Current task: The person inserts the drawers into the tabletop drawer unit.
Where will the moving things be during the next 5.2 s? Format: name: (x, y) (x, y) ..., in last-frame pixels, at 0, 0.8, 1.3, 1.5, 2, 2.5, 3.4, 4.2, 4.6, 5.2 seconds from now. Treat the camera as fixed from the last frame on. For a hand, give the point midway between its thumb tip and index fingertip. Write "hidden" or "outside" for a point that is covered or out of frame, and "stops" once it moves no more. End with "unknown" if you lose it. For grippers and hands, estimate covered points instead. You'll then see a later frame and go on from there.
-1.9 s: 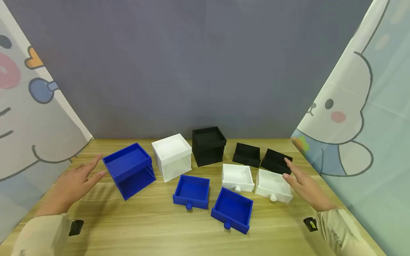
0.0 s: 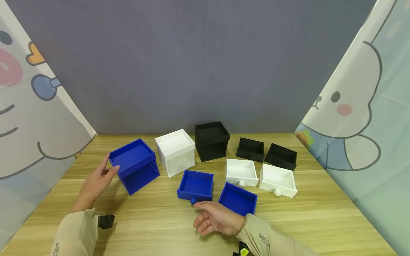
blue drawer with knob: (196, 187) (196, 184) (197, 181) (197, 181) (192, 185) (177, 192) (155, 198) (153, 193) stops
right hand: (191, 212) (191, 203) (194, 196) (195, 195) (193, 199) (180, 207) (159, 213) (156, 207) (155, 206) (152, 203)

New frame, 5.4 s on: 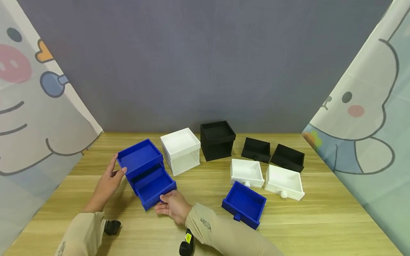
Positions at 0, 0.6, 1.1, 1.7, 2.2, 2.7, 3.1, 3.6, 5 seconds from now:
blue drawer with knob: (155, 189) (154, 188) (153, 187) (151, 186) (151, 184) stops
right hand: (156, 202) (156, 204) (155, 201) (152, 195) (150, 193) (148, 190) (147, 189) (147, 187) (228, 232)

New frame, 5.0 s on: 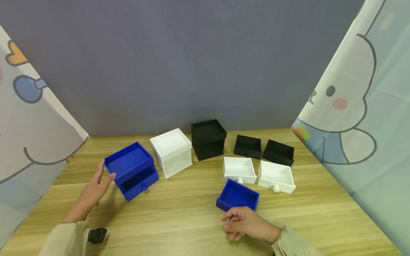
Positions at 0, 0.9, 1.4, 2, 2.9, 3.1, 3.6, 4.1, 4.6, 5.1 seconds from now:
blue drawer with knob: (238, 198) (243, 197) (245, 195) (246, 194) (232, 200) (228, 201) (204, 189) (181, 181) (166, 182) (150, 189)
right hand: (223, 231) (245, 222) (246, 222) (251, 216) (241, 221) (236, 222) (212, 211) (187, 203) (171, 204) (156, 210)

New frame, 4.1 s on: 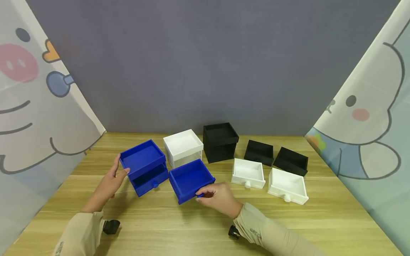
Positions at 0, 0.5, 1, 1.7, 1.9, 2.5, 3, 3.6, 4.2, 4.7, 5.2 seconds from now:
blue drawer with knob: (191, 180) (176, 180) (161, 186) (156, 186) (156, 187) (156, 182) (156, 181) (155, 182) (153, 179) stops
right hand: (195, 202) (179, 202) (164, 206) (158, 204) (157, 206) (157, 202) (158, 198) (155, 199) (151, 197) (154, 193) (152, 191)

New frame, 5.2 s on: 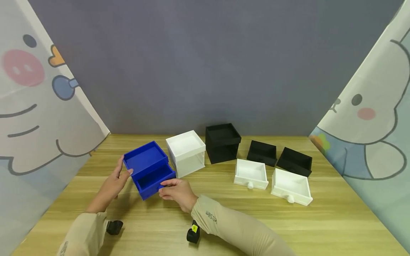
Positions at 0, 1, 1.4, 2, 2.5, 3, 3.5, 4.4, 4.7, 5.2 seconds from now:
blue drawer with knob: (155, 181) (152, 177) (152, 177) (161, 172) stops
left hand: (122, 162) (122, 163) (122, 163) (121, 164) (129, 152) (167, 139) (166, 143) (167, 146) stops
right hand: (155, 192) (151, 184) (149, 182) (166, 184) (237, 183) (266, 189) (257, 192) (249, 190) stops

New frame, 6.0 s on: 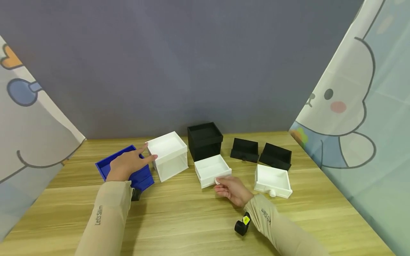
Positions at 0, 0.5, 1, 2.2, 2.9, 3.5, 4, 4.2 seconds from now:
white drawer with knob: (213, 171) (188, 175) (179, 176) (177, 175) (176, 174) (176, 172) stops
right hand: (215, 184) (191, 188) (181, 190) (179, 188) (182, 188) (181, 185) (177, 182) (176, 180)

